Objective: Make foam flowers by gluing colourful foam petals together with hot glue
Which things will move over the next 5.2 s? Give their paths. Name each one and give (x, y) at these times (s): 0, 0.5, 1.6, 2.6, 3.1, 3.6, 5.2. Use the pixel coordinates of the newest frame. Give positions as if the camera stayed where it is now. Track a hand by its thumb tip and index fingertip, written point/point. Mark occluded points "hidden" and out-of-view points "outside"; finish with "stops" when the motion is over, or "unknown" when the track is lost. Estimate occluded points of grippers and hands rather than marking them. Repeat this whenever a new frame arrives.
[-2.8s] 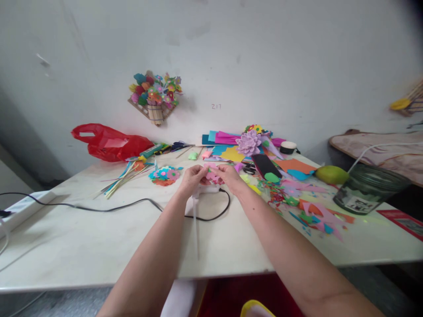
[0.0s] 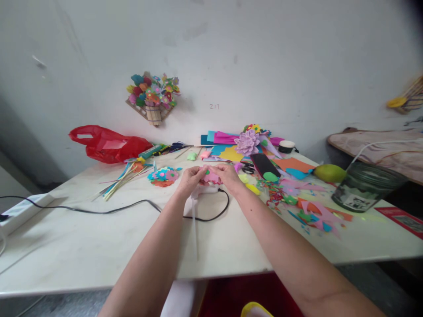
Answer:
pink foam flower with green centre: (208, 173) (209, 172) (199, 160) (162, 169) stops
left hand: (208, 167)/(208, 176) (204, 167)/(203, 174) (194, 166)/(193, 169) (163, 170)/(160, 173) (151, 168)/(157, 169) (183, 163)/(187, 167) (200, 169)/(199, 165)
right hand: (210, 166)/(213, 174) (211, 165)/(217, 174) (213, 168)/(214, 172) (228, 161)/(227, 166) (228, 160)/(228, 164) (244, 155)/(244, 157) unknown

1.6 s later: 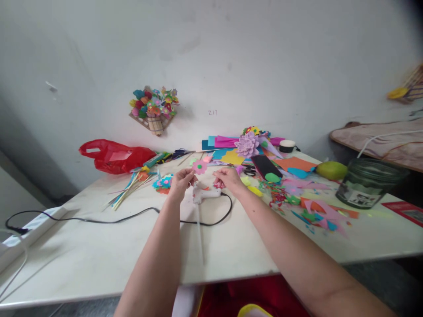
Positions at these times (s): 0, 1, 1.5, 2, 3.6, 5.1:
pink foam flower with green centre: (200, 166) (166, 177) stops
green glitter foam piece: hidden (227, 171) (227, 171) (227, 171) (227, 171) (206, 166)
left hand: (195, 172)/(195, 175) (167, 177)/(164, 181) (155, 177)/(161, 177) (185, 170)/(189, 173) (202, 174)/(201, 170) (203, 173)/(199, 166)
right hand: (214, 173)/(215, 177) (228, 165)/(228, 169) (229, 164)/(228, 168) (243, 158)/(244, 160) unknown

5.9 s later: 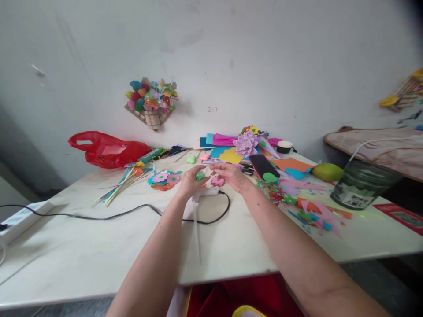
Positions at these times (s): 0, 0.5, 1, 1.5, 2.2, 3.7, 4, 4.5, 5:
left hand: (209, 177)/(206, 168) (205, 176)/(201, 173) (202, 178)/(203, 171) (201, 177)/(204, 171) (204, 178)/(205, 172) (209, 178)/(209, 176) (209, 178)/(209, 178) (203, 172)/(203, 164) (206, 172)/(203, 172)
right hand: (216, 171)/(211, 169) (209, 174)/(208, 176) (210, 176)/(208, 176) (210, 177)/(209, 178) (209, 179)/(208, 178) (211, 176)/(210, 179) (211, 177)/(209, 178) (214, 172)/(211, 172) (210, 175)/(208, 174)

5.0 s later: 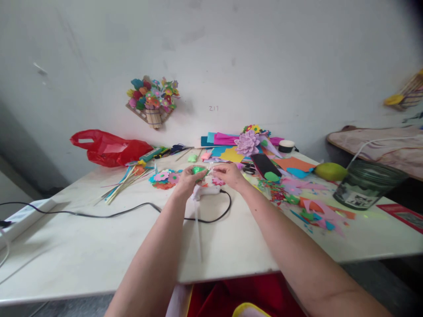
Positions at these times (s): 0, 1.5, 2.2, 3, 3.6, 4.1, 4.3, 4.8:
left hand: (207, 171)/(205, 170) (208, 171)/(204, 172) (207, 172)/(204, 170) (209, 174)/(204, 171) (205, 172)/(199, 170) (201, 167)/(198, 166) (201, 167)/(199, 166) (197, 162)/(201, 169)
right hand: (212, 173)/(209, 173) (214, 175)/(211, 176) (212, 175)/(209, 178) (213, 174)/(211, 174) (220, 170)/(219, 167) (217, 166)/(218, 168) (215, 170)/(216, 168) (214, 169)/(216, 173)

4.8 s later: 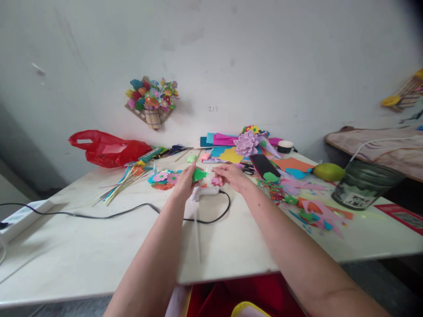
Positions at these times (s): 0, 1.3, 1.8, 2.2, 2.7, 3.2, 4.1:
green glitter foam piece: (200, 174) (225, 172) (225, 172) (225, 172) hidden hidden hidden
left hand: (196, 163)/(200, 170) (190, 160)/(196, 162) (192, 161)/(199, 163) (194, 162)/(202, 165) stops
right hand: (213, 169)/(215, 174) (234, 161)/(233, 165) (223, 169)/(223, 171) (225, 166)/(225, 170) (221, 167)/(225, 175) (226, 167)/(221, 165) (219, 170)/(224, 177)

